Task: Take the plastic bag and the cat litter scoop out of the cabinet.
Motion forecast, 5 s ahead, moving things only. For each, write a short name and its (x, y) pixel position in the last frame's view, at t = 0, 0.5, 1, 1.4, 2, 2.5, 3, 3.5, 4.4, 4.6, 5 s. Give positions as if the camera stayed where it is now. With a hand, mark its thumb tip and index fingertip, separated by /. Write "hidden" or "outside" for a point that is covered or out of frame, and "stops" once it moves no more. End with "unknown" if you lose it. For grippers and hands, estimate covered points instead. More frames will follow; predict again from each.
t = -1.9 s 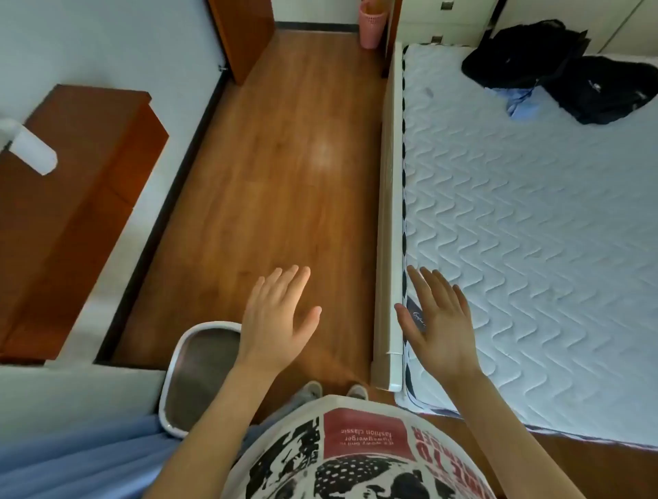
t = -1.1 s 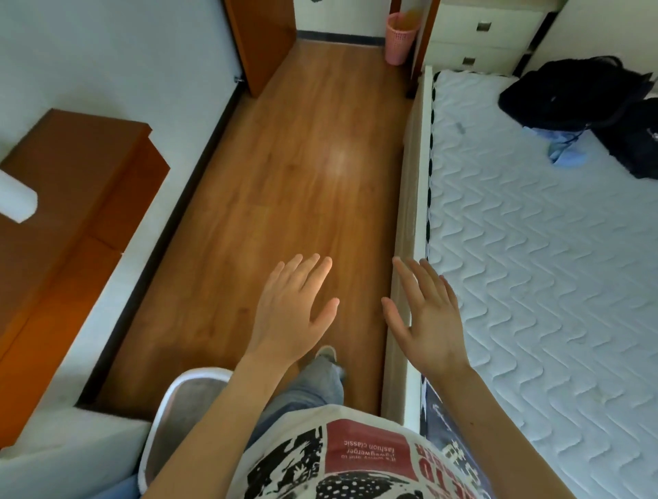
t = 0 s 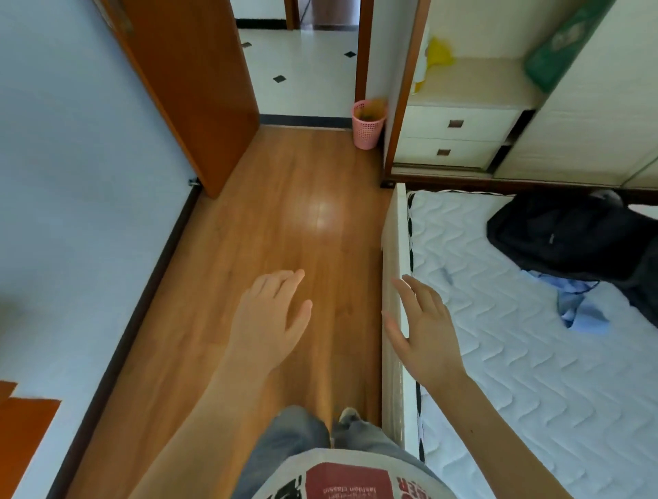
white cat litter bag: (421, 64) (421, 64) (421, 64) (421, 64) (421, 64) (421, 64) (421, 64) (421, 64) (413, 50) (412, 55) (419, 54)
left hand: (306, 300)/(299, 276) (305, 169)/(301, 163) (294, 68)/(290, 66) (317, 40)/(314, 35) (411, 14)/(417, 18) outside/(495, 3) outside outside (439, 7)/(426, 7) (434, 17)/(425, 24) (441, 19)/(436, 25)
right hand: (389, 309)/(394, 282) (358, 169)/(365, 161) (340, 84)/(348, 75) (357, 50)/(364, 44) (437, 29)/(449, 33) (503, 3)/(516, 7) outside outside outside outside outside/(453, 4)

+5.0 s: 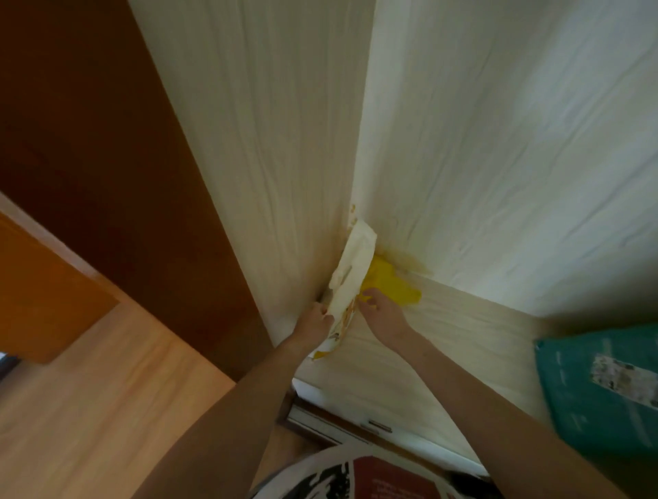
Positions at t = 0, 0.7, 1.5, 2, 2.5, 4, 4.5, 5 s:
white cat litter bag: (345, 285) (352, 275) (357, 278) (364, 282) (356, 294) (354, 251) (351, 261) (347, 257)
pale blue cat litter scoop: hidden hidden hidden hidden hidden (337, 308) (347, 294) (359, 279)
left hand: (330, 317)/(327, 314) (338, 307)/(337, 318) (348, 294)/(343, 305) (387, 305)/(363, 319) (317, 266)/(317, 275) (349, 287)/(345, 286) unknown
right hand: (361, 299)/(361, 295) (350, 281)/(353, 294) (371, 288)/(366, 306) (383, 305)/(382, 303) (408, 298)/(406, 308) (378, 289)/(382, 294) stops

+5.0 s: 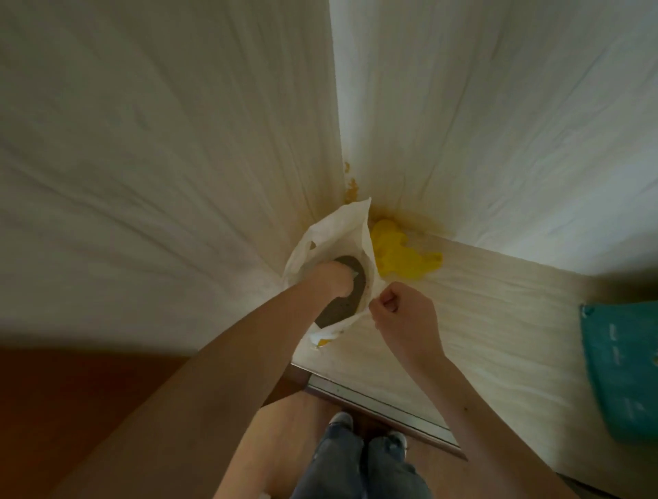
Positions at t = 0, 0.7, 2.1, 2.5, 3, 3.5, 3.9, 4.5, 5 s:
white cat litter bag: (331, 257) (332, 313) (329, 281) (325, 280) (318, 271) stops
yellow plastic bag: (400, 254) (400, 254) (400, 254) (400, 254) (400, 254) (410, 259) (392, 265) (457, 304) (480, 342)
pale blue cat litter scoop: (353, 277) (340, 290) (392, 274) (380, 270) (433, 275) (453, 291) (443, 300) (504, 282) (574, 309)
left hand: (338, 282)/(332, 284) (320, 303)/(311, 319) (301, 264)/(314, 232) (315, 283)/(320, 250) (377, 292)/(387, 265) (406, 273)/(414, 229) (383, 288)/(396, 268) (428, 317)/(449, 284) (431, 349)/(453, 304)
right hand: (377, 302)/(380, 312) (378, 300)/(374, 302) (410, 294)/(412, 310) (396, 290)/(399, 297) (438, 298)/(442, 304) (451, 310)/(453, 313) (443, 320)/(444, 321) (498, 311)/(501, 316) (578, 341)/(563, 355)

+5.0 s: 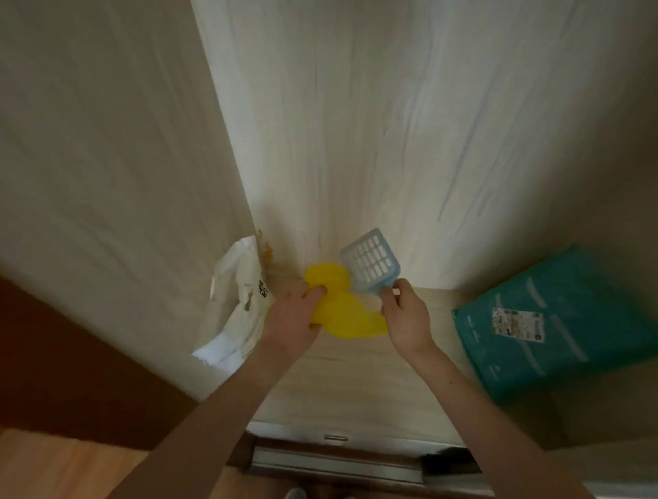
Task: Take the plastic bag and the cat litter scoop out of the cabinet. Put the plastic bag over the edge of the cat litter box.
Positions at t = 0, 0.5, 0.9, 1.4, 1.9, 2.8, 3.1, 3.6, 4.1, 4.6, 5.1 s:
yellow plastic bag: (341, 307) (323, 420) outside outside outside hidden hidden hidden hidden hidden hidden
pale blue cat litter scoop: (372, 264) (312, 358) (242, 451) outside outside outside hidden hidden hidden hidden hidden
left hand: (315, 322)/(323, 289) (290, 433)/(291, 387) outside outside outside outside unknown
right hand: (386, 287)/(385, 300) (328, 373)/(341, 365) (280, 466)/(296, 450) outside outside outside unknown

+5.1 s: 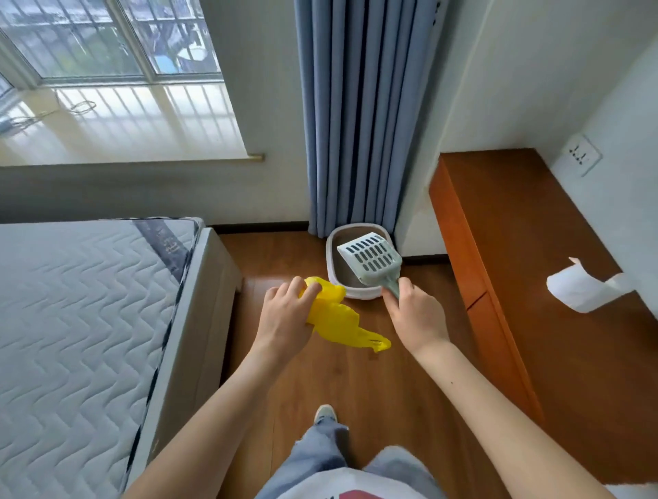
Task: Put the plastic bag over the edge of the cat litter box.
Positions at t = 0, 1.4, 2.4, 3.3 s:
yellow plastic bag: (337, 317) (352, 226) (350, 256) (348, 258)
pale blue cat litter scoop: (372, 261) (375, 220) (367, 248) (368, 278)
left hand: (304, 336)/(313, 297) (335, 233)/(342, 217) (344, 250)/(348, 245) (343, 252)/(345, 245)
right hand: (386, 289)/(399, 297) (377, 230)/(382, 235) (368, 253)/(371, 257) (372, 282)/(376, 277)

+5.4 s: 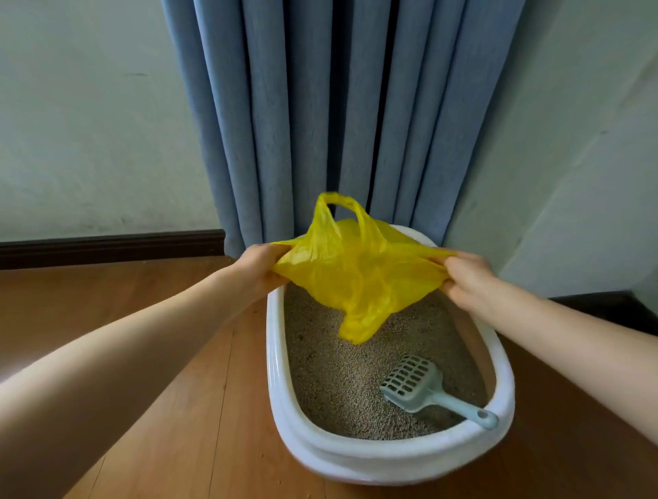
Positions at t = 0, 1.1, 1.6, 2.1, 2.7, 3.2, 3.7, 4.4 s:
yellow plastic bag: (359, 270) (358, 276) (362, 274) (352, 274) (344, 282) (339, 281) (327, 288) (192, 311)
left hand: (296, 251)/(300, 250) (308, 224)/(310, 227) (273, 252)/(301, 241) (300, 249)/(302, 246) (279, 251)/(286, 254) (289, 228)/(285, 224) (281, 260)/(271, 258) (133, 361)/(139, 292)
right hand: (429, 262)/(425, 251) (417, 266)/(415, 258) (422, 250)/(406, 251) (421, 267)/(411, 260) (401, 293)/(401, 287) (392, 312)/(374, 296) (382, 281)/(383, 289) (231, 324)/(229, 262)

